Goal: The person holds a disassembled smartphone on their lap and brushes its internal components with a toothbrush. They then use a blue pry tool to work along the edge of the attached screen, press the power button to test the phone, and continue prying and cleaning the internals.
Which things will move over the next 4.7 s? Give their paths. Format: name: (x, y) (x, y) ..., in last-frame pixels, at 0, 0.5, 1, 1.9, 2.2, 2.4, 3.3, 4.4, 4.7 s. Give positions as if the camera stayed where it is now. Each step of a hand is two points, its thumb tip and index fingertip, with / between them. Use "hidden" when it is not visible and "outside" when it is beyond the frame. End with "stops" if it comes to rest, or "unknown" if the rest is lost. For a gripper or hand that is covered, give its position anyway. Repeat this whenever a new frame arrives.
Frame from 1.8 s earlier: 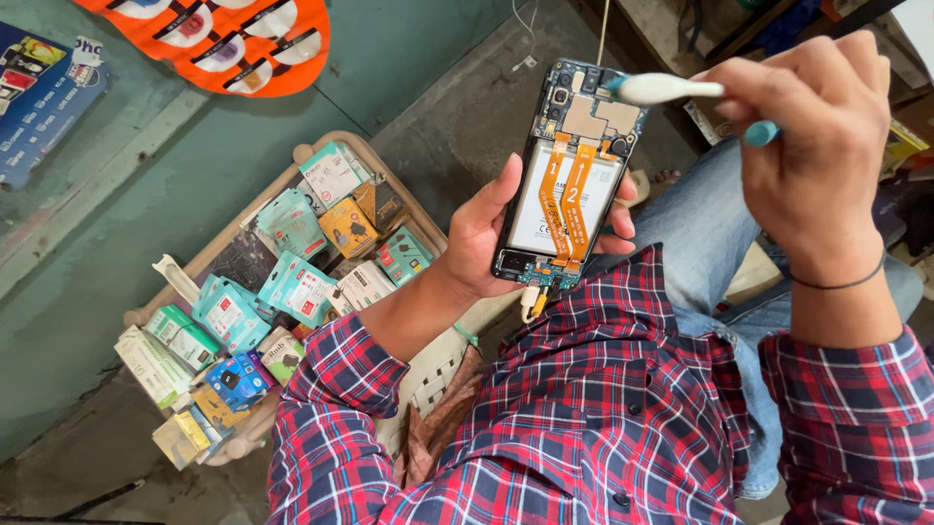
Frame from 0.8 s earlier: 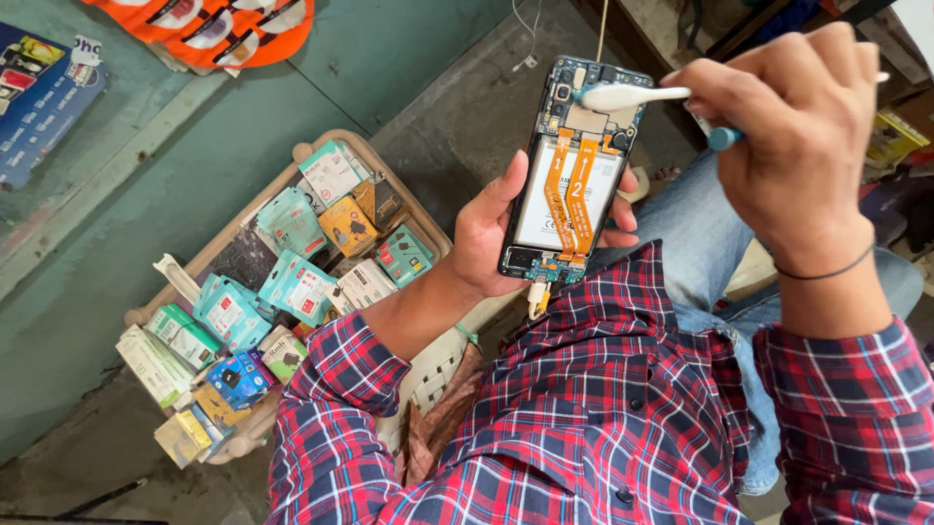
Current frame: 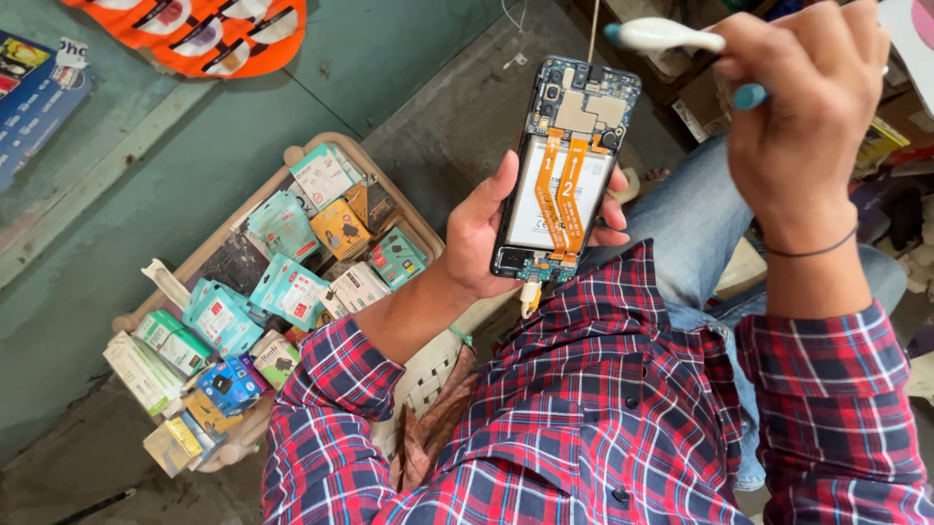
disassembled smartphone: (565, 171) (570, 168) (562, 161) (499, 138) (499, 138) (495, 137) (535, 151) (595, 149) (579, 180)
white and red toothbrush: (711, 41) (732, 10) (770, 137) (599, 252) (601, 253) (600, 253) (770, 64) (778, 125) (758, 178)
blue screwdriver pry tool: (750, 98) (781, 93) (776, 214) (623, 275) (625, 277) (624, 277) (776, 132) (755, 175) (762, 204)
white charging cable: (530, 299) (532, 297) (534, 295) (543, 255) (543, 256) (542, 255) (664, 75) (698, 119) (643, 174)
left hand: (504, 150)/(602, 163) (506, 150)/(606, 167) (495, 139)/(596, 153) (433, 143)/(526, 95) (433, 143)/(524, 97) (431, 144)/(516, 102) (456, 149)/(582, 102) (631, 224)/(569, 114) (529, 208)/(611, 154)
right hand: (746, 113)/(707, 89) (749, 84)/(745, 76) (705, 177)/(704, 182) (546, 273)/(549, 270) (545, 274)/(548, 271) (544, 275)/(547, 272) (645, 102)/(655, 101) (698, 133)/(691, 147) (621, 176)/(647, 157)

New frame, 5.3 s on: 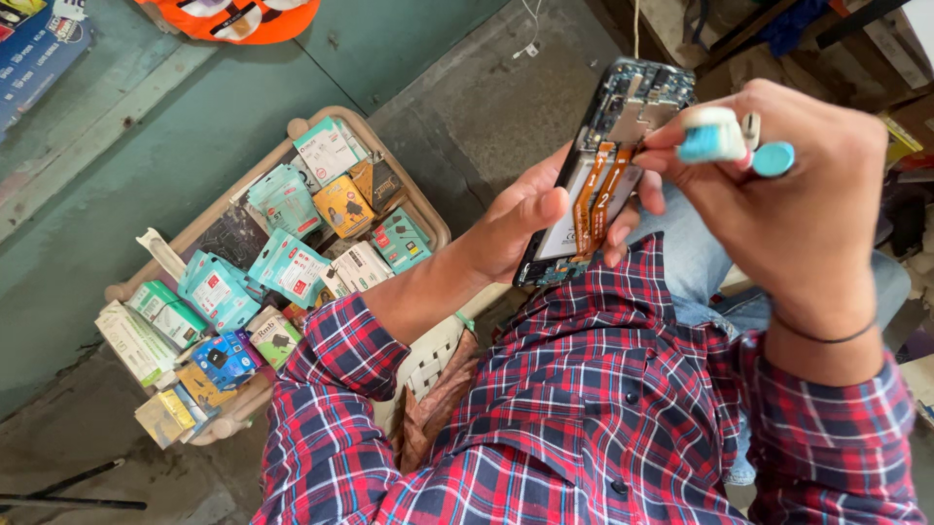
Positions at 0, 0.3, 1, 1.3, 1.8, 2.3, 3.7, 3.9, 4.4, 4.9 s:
disassembled smartphone: (603, 172) (607, 172) (606, 171) (609, 172) (612, 174) (616, 175) (604, 153) (583, 152) (582, 158) (583, 160)
white and red toothbrush: (718, 139) (773, 118) (658, 264) (656, 264) (640, 267) (641, 270) (583, 251) (616, 221) (642, 237) (594, 246)
blue screwdriver pry tool: (771, 160) (808, 156) (703, 284) (702, 283) (693, 285) (692, 285) (638, 272) (665, 238) (687, 258) (644, 265)
white charging cable: (750, 131) (650, 27) (687, 254) (686, 252) (679, 255) (679, 257) (631, 246) (652, 212) (688, 233) (642, 246)
left hand: (547, 194)/(642, 159) (541, 197)/(654, 157) (539, 196)/(637, 147) (542, 202)/(636, 152) (550, 208)/(636, 154) (555, 210)/(637, 155) (543, 210)/(619, 128) (522, 176)/(620, 115) (503, 162)/(624, 131) (513, 181)/(619, 122)
right hand: (656, 152)/(681, 144) (676, 152)/(714, 149) (652, 216)/(667, 146) (648, 213)/(663, 149) (632, 202)/(656, 150) (640, 196)/(656, 149) (620, 216)/(626, 139) (625, 190)/(633, 120) (636, 198)/(645, 131) (627, 241)/(617, 139)

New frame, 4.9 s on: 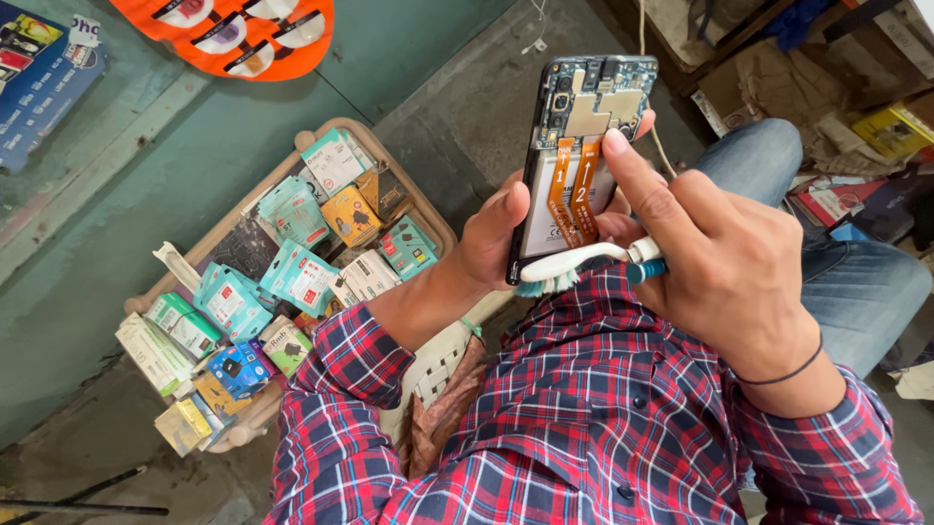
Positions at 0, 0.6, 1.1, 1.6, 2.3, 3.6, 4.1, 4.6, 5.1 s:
disassembled smartphone: (581, 166) (587, 166) (536, 125) (524, 124) (542, 138) (515, 121) (496, 110) (493, 116) (493, 123)
white and red toothbrush: (595, 252) (595, 255) (651, 204) (679, 136) (620, 130) (581, 179) (572, 170) stops
blue screwdriver pry tool: (647, 270) (648, 269) (693, 243) (716, 197) (677, 182) (582, 286) (604, 271) (598, 259) (599, 255)
white charging cable: (644, 251) (642, 250) (710, 231) (625, 197) (664, 164) (574, 269) (548, 255) (541, 237) (544, 235)
left hand: (510, 190)/(618, 126) (514, 199)/(626, 132) (458, 123)/(581, 73) (446, 124)/(580, 73) (457, 148)/(601, 91) (446, 118)/(567, 65) (425, 104)/(540, 56) (424, 108)/(540, 58) (425, 127)/(544, 93)
right hand: (630, 246)/(613, 145) (641, 244)/(602, 143) (643, 231)/(701, 174) (670, 180)/(668, 182) (636, 164)/(608, 157) (589, 260)/(558, 201) (562, 256)/(536, 267) (558, 235)/(531, 262) (561, 232)/(531, 262)

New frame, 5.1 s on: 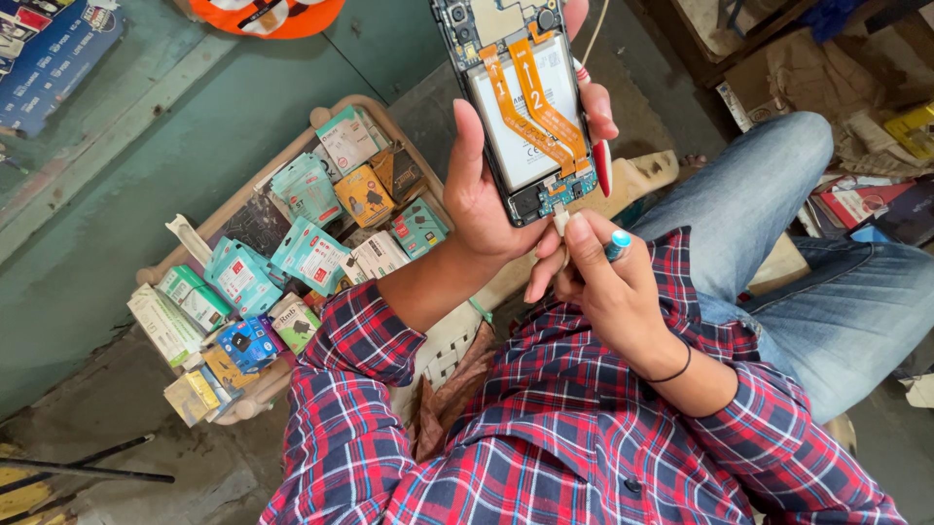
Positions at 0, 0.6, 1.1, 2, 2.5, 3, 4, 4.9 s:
disassembled smartphone: (518, 102) (519, 105) (543, 96) (604, 83) stops
white and red toothbrush: (601, 155) (604, 161) (582, 107) (548, 28) stops
blue screwdriver pry tool: (617, 245) (616, 243) (660, 244) (682, 191) stops
white charging cable: (562, 222) (565, 223) (575, 217) (581, 222) stops
left hand: (448, 103)/(572, 73) (460, 128)/(580, 48) (541, 143)/(554, 29) (636, 156)/(552, 41) (641, 158)/(556, 45) stops
right hand: (580, 219)/(547, 249) (581, 218)/(547, 248) (567, 245)/(620, 162) (610, 189)/(618, 175) stops

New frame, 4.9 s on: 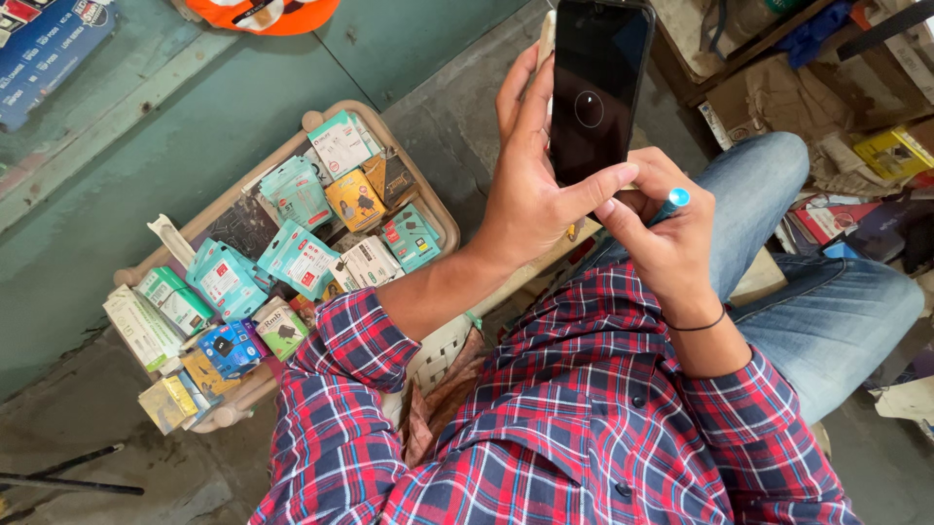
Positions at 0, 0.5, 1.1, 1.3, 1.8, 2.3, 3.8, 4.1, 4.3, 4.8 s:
blue screwdriver pry tool: (671, 204) (670, 204) (727, 188) (707, 206) (709, 199) (659, 200) stops
right hand: (601, 202)/(605, 188) (600, 203)/(606, 188) (694, 162)/(665, 155) (733, 159)/(677, 154) (705, 154)/(681, 145) (635, 174)/(630, 165) stops

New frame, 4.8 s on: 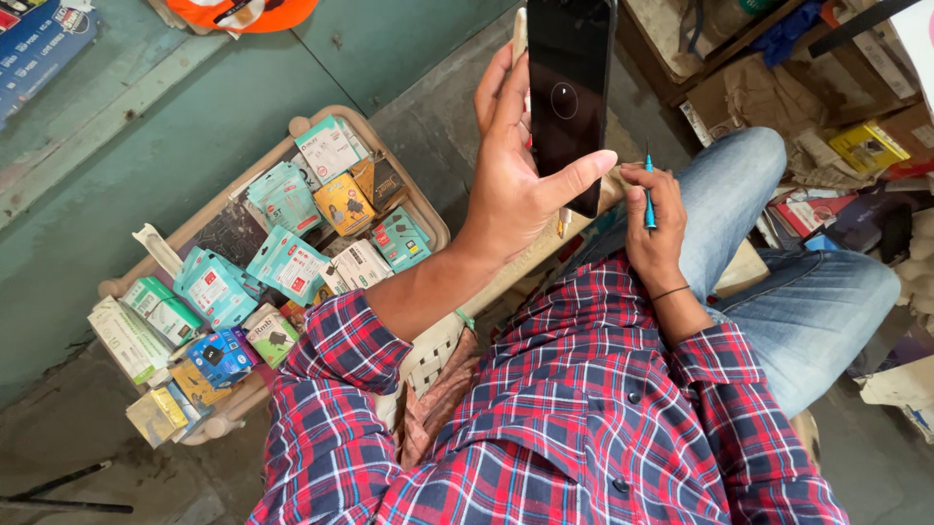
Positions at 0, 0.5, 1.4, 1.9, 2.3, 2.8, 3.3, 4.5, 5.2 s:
disassembled smartphone: (569, 96) (571, 95) (574, 99) (581, 106) (584, 109) (590, 113) (591, 113) (592, 107) (589, 105)
white and red toothbrush: (521, 39) (521, 37) (525, 38) (531, 41) (536, 44) (543, 48) (544, 47) (537, 46) (536, 44)
blue screwdriver pry tool: (648, 195) (648, 195) (649, 195) (686, 185) (735, 200) (710, 168) (704, 168) (714, 187) (711, 232)
left hand: (606, 158)/(535, 52) (608, 156)/(536, 50) (610, 158)/(538, 53) (610, 168)/(532, 55) (614, 174)/(537, 63) (619, 185)/(546, 66) (622, 184)/(546, 64) (615, 178)/(537, 63) (616, 172)/(534, 56)
right hand: (627, 172)/(621, 164) (627, 173)/(622, 165) (626, 174)/(622, 165) (671, 178)/(658, 157) (780, 236)/(720, 157) (694, 138)/(691, 105) (687, 137)/(684, 107) (700, 146)/(679, 122) (672, 173)/(655, 172)

